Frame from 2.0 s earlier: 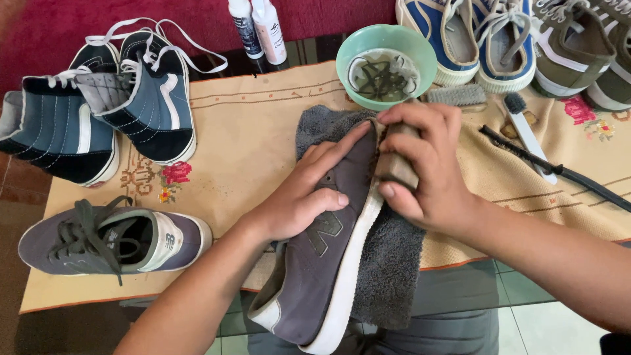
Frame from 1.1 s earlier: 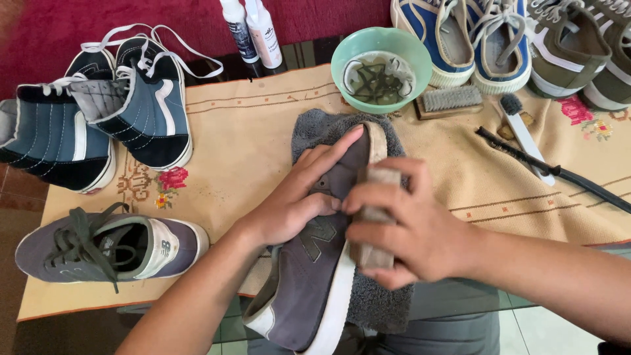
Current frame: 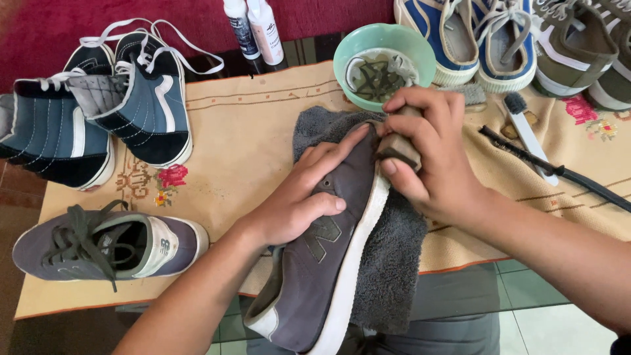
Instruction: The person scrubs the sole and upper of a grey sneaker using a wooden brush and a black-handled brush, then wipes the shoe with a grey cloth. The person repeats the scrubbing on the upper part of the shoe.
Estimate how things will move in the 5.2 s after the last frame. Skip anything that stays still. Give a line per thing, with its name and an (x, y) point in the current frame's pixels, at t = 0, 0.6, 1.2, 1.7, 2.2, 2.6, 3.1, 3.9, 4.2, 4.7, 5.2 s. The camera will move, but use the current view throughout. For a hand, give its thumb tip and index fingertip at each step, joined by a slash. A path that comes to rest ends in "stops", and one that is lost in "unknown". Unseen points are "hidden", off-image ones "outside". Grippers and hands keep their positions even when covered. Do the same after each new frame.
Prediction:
wooden scrubbing brush: (401, 139) (374, 223) (401, 152) (391, 210) (395, 207) (398, 177) (394, 196) (385, 214) (392, 193) (402, 150) (406, 139)
right hand: (390, 159)/(382, 128) (370, 267)/(353, 237) (392, 190)/(384, 150) (384, 265)/(360, 230) (392, 257)/(372, 234) (377, 216)/(373, 190) (379, 242)/(364, 216) (396, 268)/(355, 235) (387, 248)/(353, 210) (393, 182)/(368, 144) (395, 176)/(376, 129)

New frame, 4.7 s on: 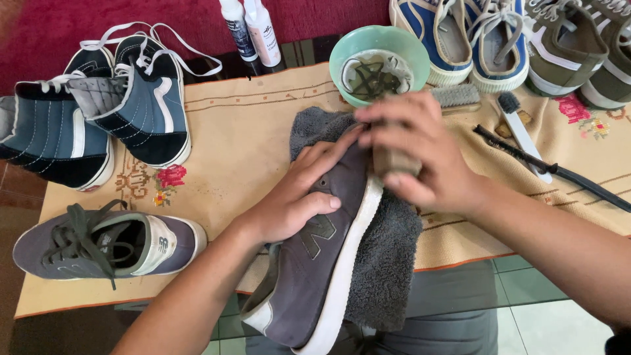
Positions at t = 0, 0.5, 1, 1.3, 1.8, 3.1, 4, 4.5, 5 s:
wooden scrubbing brush: (395, 148) (399, 137) (383, 199) (382, 173) (385, 209) (377, 219) (389, 168) (390, 154) (397, 148)
right hand: (386, 179)/(362, 142) (388, 174)/(370, 128) (376, 255)/(359, 222) (376, 219)/(360, 183) (382, 262)/(366, 231) (357, 270)/(344, 240) (374, 199)/(364, 162) (368, 172)/(367, 142) (384, 171)/(376, 141)

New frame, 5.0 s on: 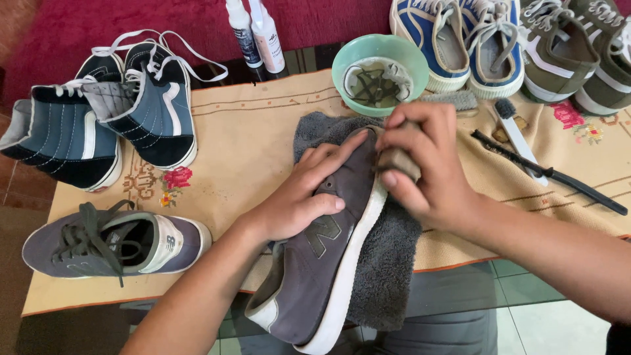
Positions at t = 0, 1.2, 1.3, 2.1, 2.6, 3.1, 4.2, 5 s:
wooden scrubbing brush: (399, 151) (402, 139) (392, 177) (392, 186) (385, 226) (401, 137) (400, 158) (402, 153)
right hand: (387, 172)/(380, 144) (394, 145)/(385, 124) (383, 225)/(366, 188) (384, 229)/(362, 194) (382, 278)/(360, 250) (388, 145)/(378, 119) (393, 186)/(369, 150) (394, 171)/(387, 143)

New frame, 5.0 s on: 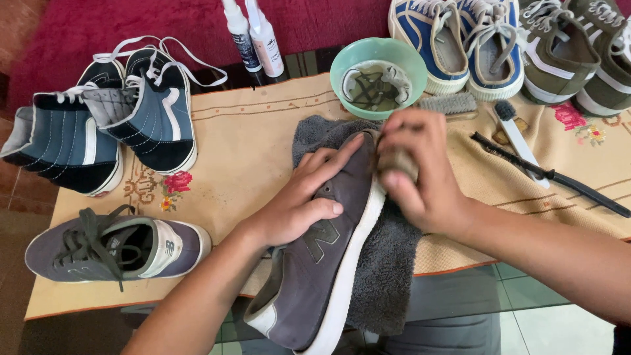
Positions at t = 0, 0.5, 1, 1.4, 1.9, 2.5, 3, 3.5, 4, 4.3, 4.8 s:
grey sneaker without laces: (317, 246) (314, 246) (315, 246) (313, 242) (312, 240) stops
wooden scrubbing brush: (397, 156) (397, 169) (403, 184) (401, 151) (400, 156) (386, 180) (380, 219) (391, 147) (391, 145) (379, 185) (381, 157)
left hand: (336, 208)/(359, 138) (335, 206)/(357, 137) (335, 209)/(357, 136) (335, 189)/(351, 123) (372, 124)/(388, 125) (358, 112)/(379, 131) (363, 118)/(376, 139) (365, 120)/(369, 142) (363, 122)/(381, 127) (361, 120)/(372, 139) (365, 118)/(384, 120)
right hand: (389, 173)/(382, 145) (390, 207)/(379, 170) (398, 227)/(381, 199) (401, 168)/(386, 140) (396, 176)/(386, 145) (373, 222)/(361, 183) (371, 270)/(355, 244) (379, 159)/(374, 133) (379, 167)/(366, 125) (359, 241)/(359, 181) (370, 200)/(361, 135)

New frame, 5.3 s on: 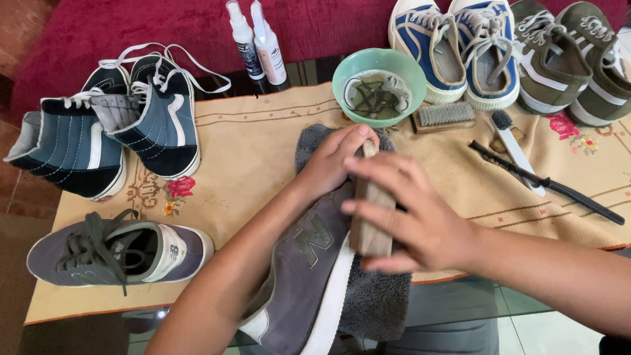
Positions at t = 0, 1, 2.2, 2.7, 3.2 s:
wooden scrubbing brush: (374, 210) (380, 176) (371, 224) (386, 162) (384, 193)
left hand: (364, 126)/(375, 148) (364, 125)/(389, 128) (366, 128)/(375, 152) (366, 125)/(387, 127) (365, 127)/(374, 149)
right hand: (367, 269)/(345, 204) (368, 224)/(354, 166) (376, 281)/(346, 242) (371, 210)/(367, 160) (363, 241)/(356, 186)

